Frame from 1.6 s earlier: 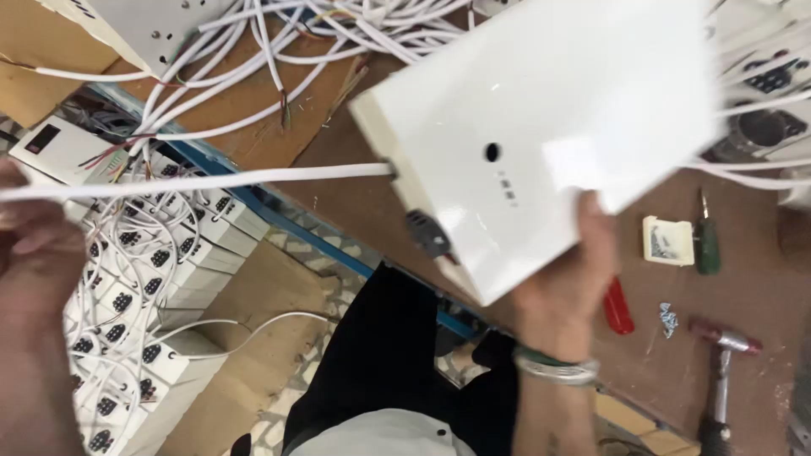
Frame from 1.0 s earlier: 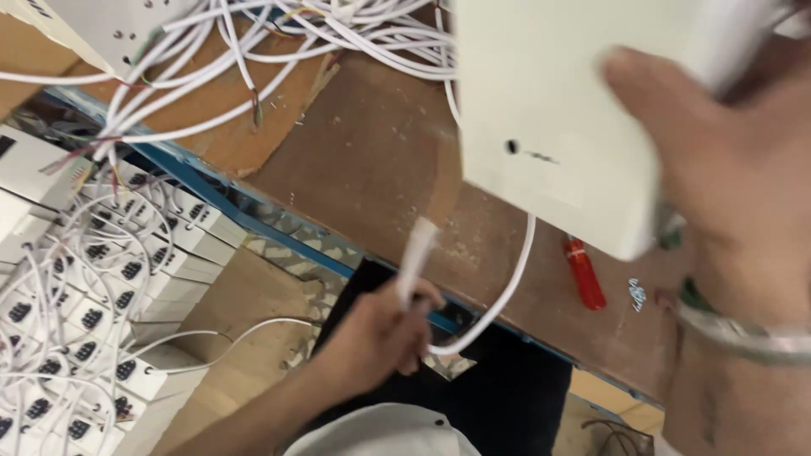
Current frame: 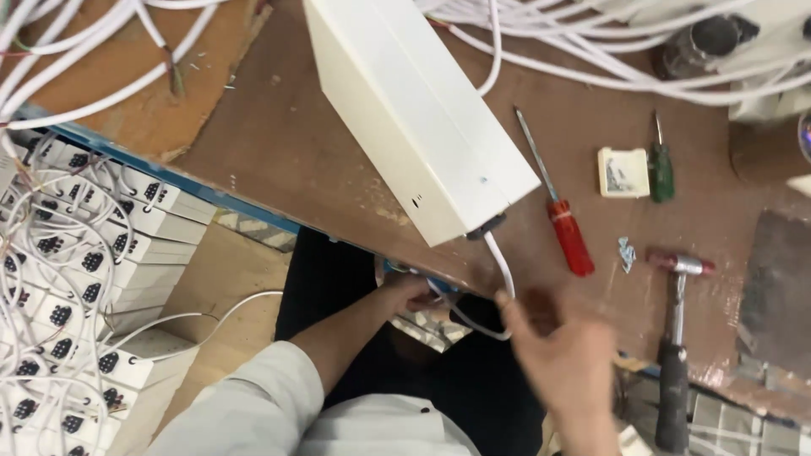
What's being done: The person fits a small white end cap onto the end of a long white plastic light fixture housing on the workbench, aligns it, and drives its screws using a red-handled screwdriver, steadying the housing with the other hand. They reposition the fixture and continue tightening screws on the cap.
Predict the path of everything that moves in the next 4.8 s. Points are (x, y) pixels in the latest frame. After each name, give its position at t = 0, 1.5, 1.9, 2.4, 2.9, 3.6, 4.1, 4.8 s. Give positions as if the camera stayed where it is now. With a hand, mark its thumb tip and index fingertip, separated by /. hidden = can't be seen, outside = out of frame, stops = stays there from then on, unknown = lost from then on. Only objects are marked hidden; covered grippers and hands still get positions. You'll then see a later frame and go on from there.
long white housing with cable: (412, 114) (400, 107) (416, 121) (424, 130) (419, 115) (402, 118) stops
left hand: (437, 277)/(431, 283) outside (364, 6)/(370, 9) (385, 8)/(391, 19) (379, 4)/(382, 10) (364, 9)/(368, 7) (396, 4)/outside (480, 214)/(468, 161)
right hand: (506, 296)/(529, 288) (433, 321)/(452, 317) (453, 294)/(459, 296) (476, 281)/(530, 250) (462, 261)/(532, 210) (737, 331)/(752, 310) outside outside

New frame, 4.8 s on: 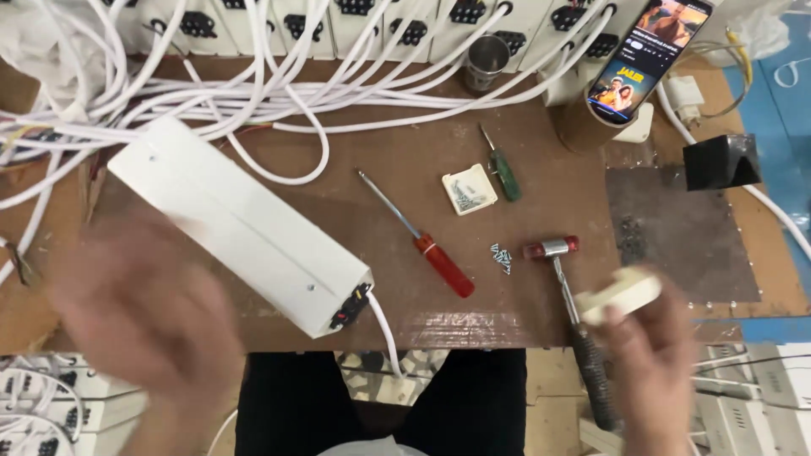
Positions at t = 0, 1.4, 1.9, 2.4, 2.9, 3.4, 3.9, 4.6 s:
small white square end cap: (620, 296) (404, 380) (409, 384) (405, 382) (404, 377) (404, 376) (403, 371) (410, 370)
left hand: (253, 334)/(236, 287) (401, 362)/(431, 365) (408, 365)/(436, 371) (393, 359)/(434, 367) (404, 368)/(431, 359) (403, 366)/(428, 356) (401, 365)/(423, 353) (400, 361)/(424, 349)
right hand: (612, 309)/(633, 272) (477, 296)/(480, 280) (479, 268)/(483, 262) (476, 282)/(476, 271) (442, 367)/(441, 355) (446, 363)/(443, 352) (446, 360)/(443, 350) (447, 356)/(445, 343)

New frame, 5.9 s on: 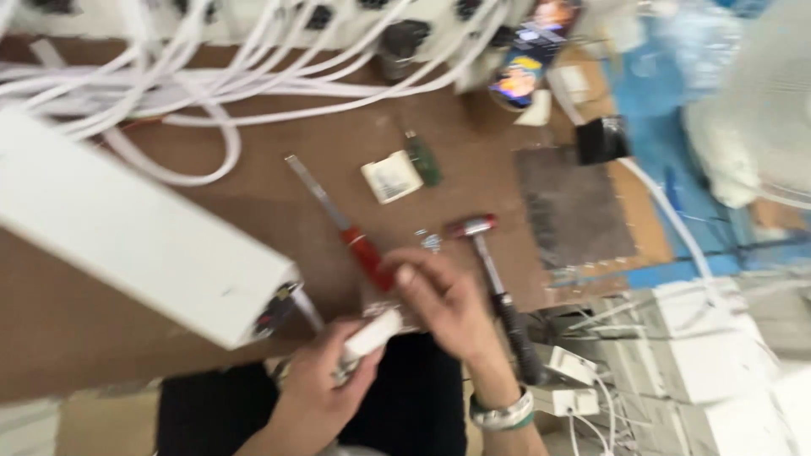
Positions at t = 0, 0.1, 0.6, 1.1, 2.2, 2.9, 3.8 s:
small white square end cap: (371, 334) (376, 335) (574, 285) hidden (613, 180) stops
small white square end cap: (535, 110) (535, 110) (535, 110) (535, 110) (535, 110) (529, 112) (419, 314)
left hand: (376, 361)/(377, 327) (383, 358)/(381, 329) (394, 384)/(394, 354) (401, 384)/(398, 360) (387, 364)/(383, 339) (375, 359)/(375, 345) (398, 350)/(391, 296)
right hand: (401, 283)/(391, 264) (401, 332)/(388, 295) (582, 276)/(584, 255) (575, 177)/(585, 168) (512, 161)/(528, 147) (531, 137)/(541, 102) (434, 348)/(422, 276)

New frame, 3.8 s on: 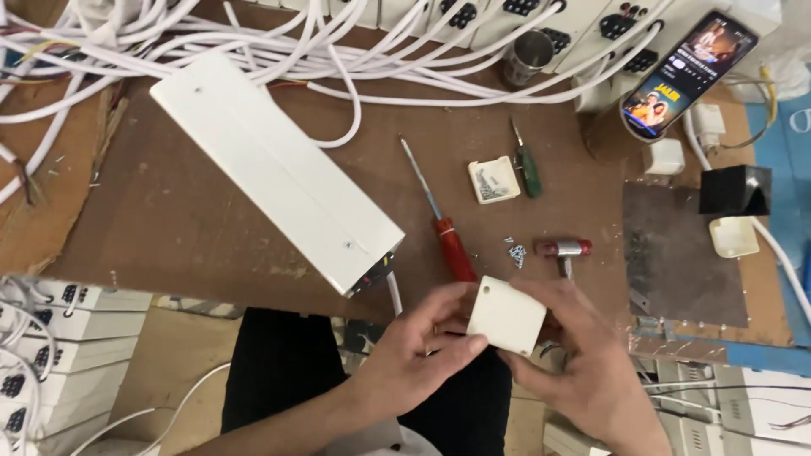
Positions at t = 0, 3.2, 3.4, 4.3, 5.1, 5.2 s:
long white housing with cable: (276, 171) (276, 171) (276, 171) (276, 171) (254, 100) (241, 92)
small white square end cap: (507, 317) (442, 327) (429, 326) (431, 301) (379, 239) (377, 224)
left hand: (477, 345)/(475, 293) (432, 311)/(441, 297) (422, 311)/(434, 296) (395, 273)/(435, 283) (386, 222)/(389, 206) (377, 203)/(388, 196)

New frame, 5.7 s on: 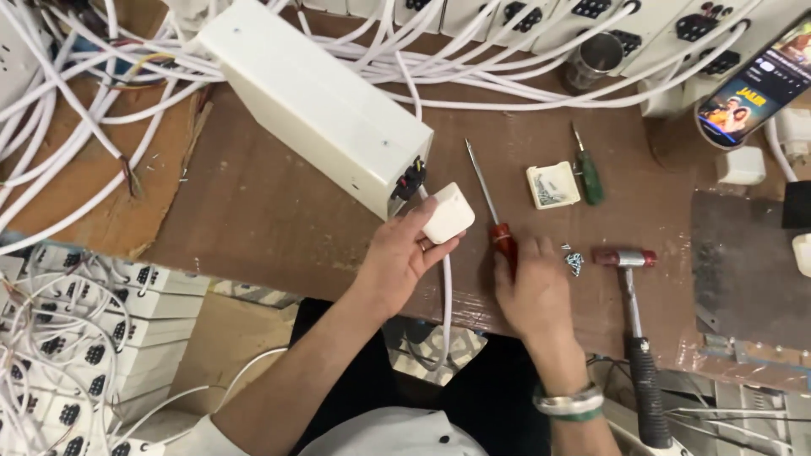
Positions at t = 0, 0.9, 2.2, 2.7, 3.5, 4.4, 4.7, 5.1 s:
small white square end cap: (446, 213) (445, 209) (424, 171) (421, 168) (420, 174) stops
red-handled screwdriver: (499, 231) (568, 285) (530, 245) (529, 241) (535, 244) stops
left hand: (425, 205)/(446, 207) (440, 213)/(437, 207) (417, 187)/(402, 178) (413, 184)/(405, 178) (450, 183)/(464, 174) stops
right hand: (503, 259)/(523, 243) (585, 312)/(603, 289) (546, 262)/(547, 246) (547, 260)/(546, 240) (550, 276)/(559, 244) (562, 259)/(555, 271) (555, 272)/(569, 243) (563, 254)/(550, 257)

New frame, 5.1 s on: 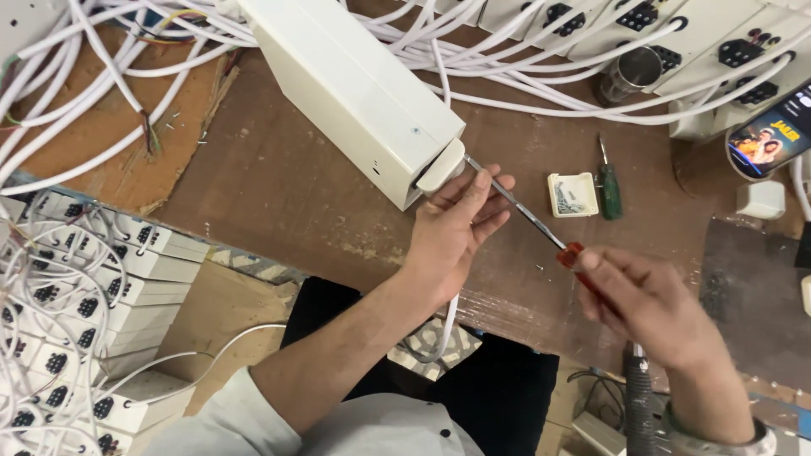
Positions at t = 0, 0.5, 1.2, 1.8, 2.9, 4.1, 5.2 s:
small white square end cap: (441, 166) (447, 164) (447, 164) (447, 164) (447, 164) (458, 172) (465, 169)
red-handled screwdriver: (564, 250) (605, 315) (681, 344) (666, 347) (570, 336) (540, 321) (544, 286)
left hand: (484, 180)/(497, 173) (519, 223)/(527, 210) (600, 258)/(600, 258) (585, 258)/(591, 247) (473, 223)/(472, 238) (423, 193)/(445, 190) (430, 197)/(451, 195)
right hand: (589, 262)/(574, 264) (608, 340)/(624, 325) (682, 370)/(698, 364) (666, 374)/(679, 365) (572, 367)/(589, 336) (544, 344)/(550, 320) (550, 310)/(562, 283)

